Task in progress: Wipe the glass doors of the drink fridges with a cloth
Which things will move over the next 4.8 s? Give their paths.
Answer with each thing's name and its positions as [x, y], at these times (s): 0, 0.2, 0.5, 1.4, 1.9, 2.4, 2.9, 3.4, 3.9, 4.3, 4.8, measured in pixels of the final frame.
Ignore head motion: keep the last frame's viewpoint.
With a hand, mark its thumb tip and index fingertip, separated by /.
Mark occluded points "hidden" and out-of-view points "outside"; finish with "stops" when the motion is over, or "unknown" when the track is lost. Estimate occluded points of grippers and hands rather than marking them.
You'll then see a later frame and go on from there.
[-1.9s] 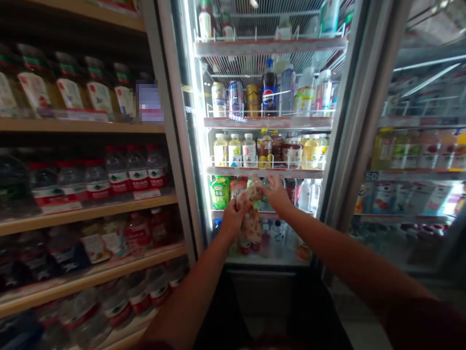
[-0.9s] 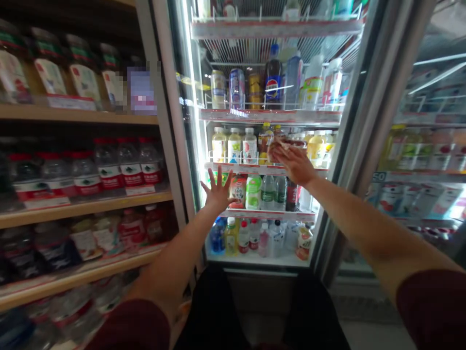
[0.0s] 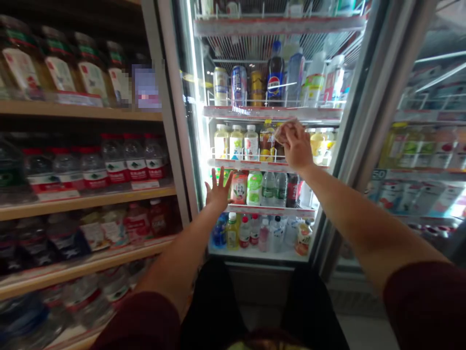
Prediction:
patterned beige cloth: [288, 132] [255, 172] [253, 140] [280, 174] [320, 155] [302, 169] [266, 155] [238, 156] [269, 150] [284, 165] [269, 142]
right hand: [282, 150]/[274, 136] [262, 168]/[249, 164] [257, 153]/[245, 144] [286, 174]/[275, 172] [317, 172]/[309, 166] [297, 186]/[288, 179] [267, 171]/[256, 163] [244, 156]/[232, 152] [270, 163]/[260, 158] [288, 177]/[279, 170] [264, 163]/[254, 152]

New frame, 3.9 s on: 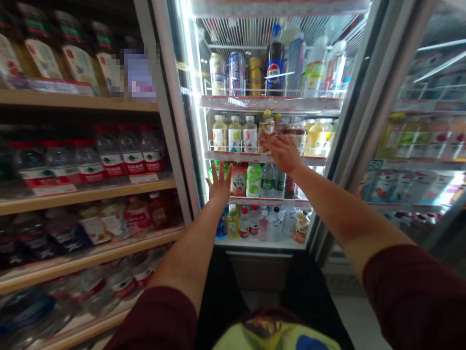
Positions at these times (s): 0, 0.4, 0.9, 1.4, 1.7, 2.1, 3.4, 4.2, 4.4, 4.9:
patterned beige cloth: [268, 141] [283, 156] [268, 133] [248, 158] [271, 168] [286, 166] [269, 134] [262, 153] [257, 194] [261, 182]
right hand: [269, 155]/[259, 149] [287, 169]/[277, 162] [263, 154]/[253, 144] [257, 158]/[246, 156] [278, 171]/[265, 169] [293, 167]/[283, 166] [268, 151]/[259, 140] [261, 172]/[249, 163] [262, 197]/[250, 198] [265, 186]/[253, 184]

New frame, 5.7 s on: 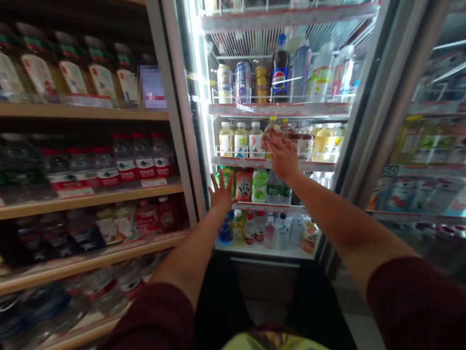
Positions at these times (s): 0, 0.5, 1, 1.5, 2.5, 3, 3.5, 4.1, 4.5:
patterned beige cloth: [272, 137] [274, 173] [293, 158] [287, 142] [278, 181] [311, 157] [319, 168] [270, 185] [248, 176]
left hand: [237, 200]/[232, 173] [237, 199]/[231, 171] [238, 200]/[230, 172] [238, 201]/[231, 172] [237, 200]/[232, 172] [237, 200]/[232, 172] [237, 200]/[232, 172] [237, 200]/[232, 173] [249, 186]/[249, 175]
right hand: [267, 158]/[257, 149] [279, 173]/[267, 171] [297, 168]/[286, 163] [282, 162]/[272, 151] [283, 179]/[272, 180] [314, 166]/[304, 162] [316, 182]/[309, 177] [274, 191]/[266, 189] [248, 178]/[245, 171]

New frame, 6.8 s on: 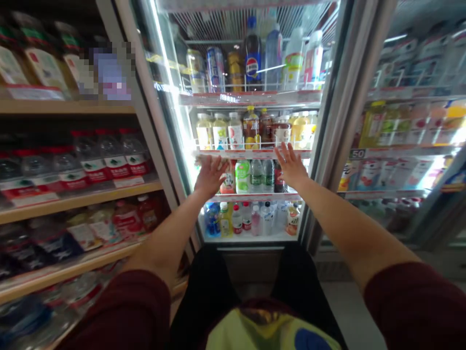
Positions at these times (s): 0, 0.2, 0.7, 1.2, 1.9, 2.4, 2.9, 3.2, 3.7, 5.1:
patterned beige cloth: [210, 162] [197, 142] [212, 136] [220, 130] [246, 179] [239, 194] [221, 192] [199, 159] [192, 150] [230, 175]
left hand: [224, 177]/[225, 164] [220, 156]/[215, 141] [231, 155]/[228, 138] [240, 151]/[240, 133] [248, 188]/[257, 176] [243, 202]/[251, 191] [231, 200]/[235, 188] [217, 172]/[215, 158] [212, 159]/[204, 146] [220, 177]/[223, 169]
right hand: [277, 176]/[272, 150] [279, 178]/[273, 150] [277, 179]/[273, 150] [280, 180]/[274, 150] [274, 178]/[273, 151] [273, 180]/[273, 151] [271, 180]/[274, 150] [273, 181]/[274, 152] [271, 180]/[274, 151] [246, 170]/[236, 163]

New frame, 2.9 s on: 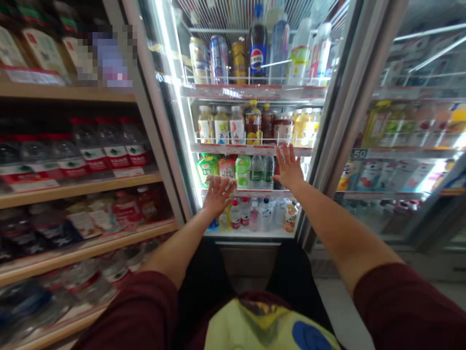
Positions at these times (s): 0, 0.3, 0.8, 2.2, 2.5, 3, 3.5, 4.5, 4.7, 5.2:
patterned beige cloth: [221, 185] [199, 150] [192, 141] [230, 168] [250, 138] [253, 145] [253, 149] [270, 121] [256, 161] [277, 137]
left hand: [230, 193]/[235, 181] [217, 164]/[215, 151] [213, 151]/[205, 138] [220, 169]/[223, 161] [217, 184]/[210, 163] [222, 188]/[221, 161] stops
right hand: [270, 175]/[275, 145] [273, 176]/[276, 146] [271, 175]/[275, 146] [247, 164]/[236, 157] [254, 152]/[240, 142] [261, 155]/[250, 147] [263, 151]/[249, 143] [274, 141]/[266, 128] [267, 155]/[255, 154] [283, 146]/[276, 143]

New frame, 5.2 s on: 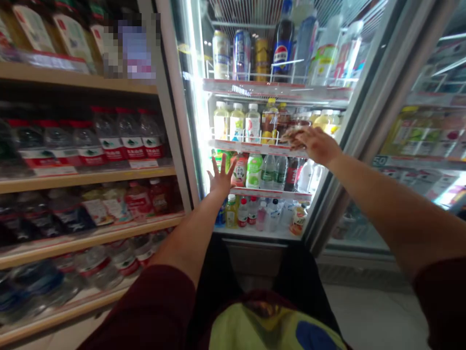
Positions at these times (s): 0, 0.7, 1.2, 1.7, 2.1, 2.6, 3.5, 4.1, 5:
patterned beige cloth: [295, 137] [285, 164] [261, 141] [250, 118] [272, 128] [298, 133] [299, 158] [245, 145] [293, 139]
right hand: [300, 147]/[293, 144] [293, 161]/[286, 161] [267, 145]/[259, 144] [254, 136]/[243, 127] [269, 140]/[261, 136] [298, 147]/[287, 141] [304, 165]/[289, 157] [254, 148]/[242, 143] [294, 153]/[283, 145]

